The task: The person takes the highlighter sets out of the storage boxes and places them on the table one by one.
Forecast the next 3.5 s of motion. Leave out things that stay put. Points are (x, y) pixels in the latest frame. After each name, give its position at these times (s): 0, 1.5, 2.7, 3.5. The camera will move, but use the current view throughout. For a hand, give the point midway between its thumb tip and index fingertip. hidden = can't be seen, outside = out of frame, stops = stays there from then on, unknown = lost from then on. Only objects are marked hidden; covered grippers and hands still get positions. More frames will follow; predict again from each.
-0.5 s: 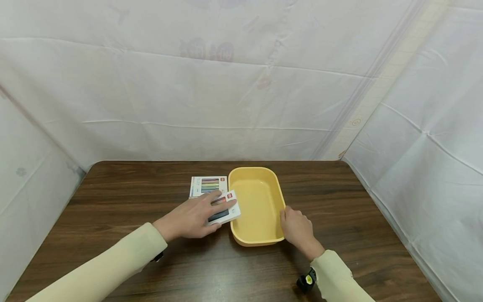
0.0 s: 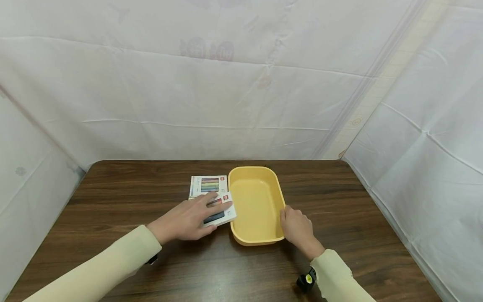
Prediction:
white highlighter set box with red logo: (216, 211) (210, 221) (211, 233) (211, 235)
left hand: (217, 215) (208, 226) (211, 238) (211, 240)

